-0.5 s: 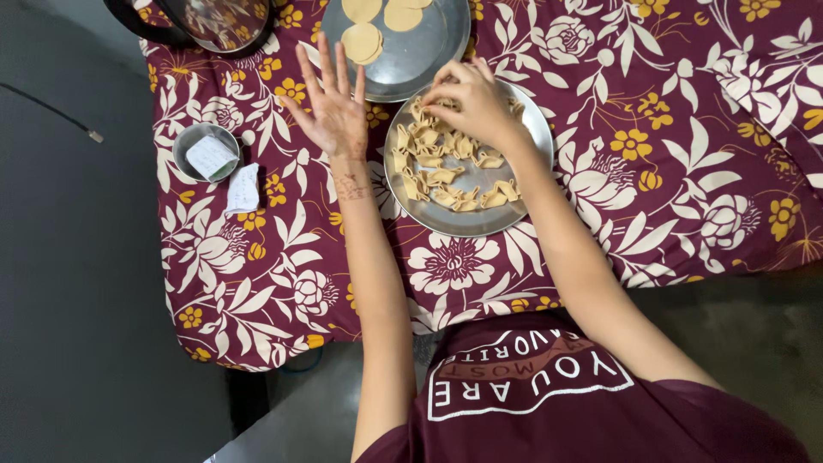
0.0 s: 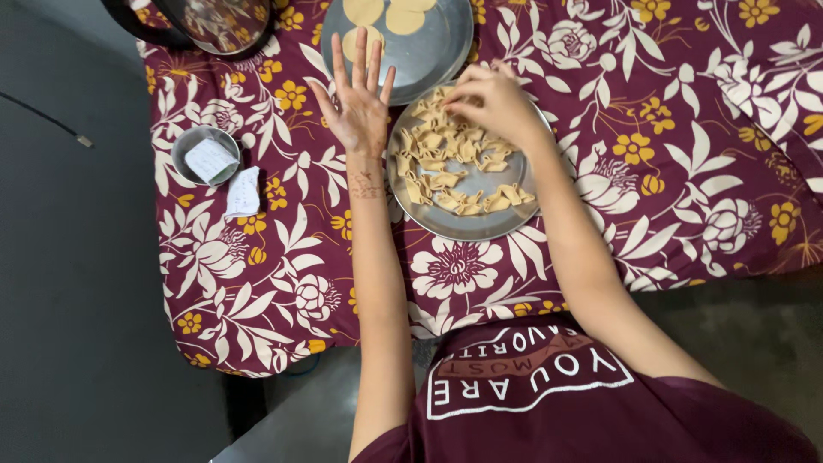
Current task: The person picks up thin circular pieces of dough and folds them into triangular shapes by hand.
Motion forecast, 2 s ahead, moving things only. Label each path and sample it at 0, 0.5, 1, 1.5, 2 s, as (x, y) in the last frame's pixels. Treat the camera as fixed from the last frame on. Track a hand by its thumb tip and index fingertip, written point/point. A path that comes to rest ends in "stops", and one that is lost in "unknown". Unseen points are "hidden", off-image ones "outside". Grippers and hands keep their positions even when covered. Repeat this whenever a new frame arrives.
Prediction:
folded dough piece: (441, 105) (532, 116) (517, 161) stops
left hand: (307, 83)/(334, 35) (321, 75)/(349, 32) (324, 74)/(350, 32) stops
right hand: (446, 109)/(447, 106) (537, 118)/(539, 105) (527, 159)/(517, 153) (523, 160)/(515, 155) (515, 163)/(512, 149)

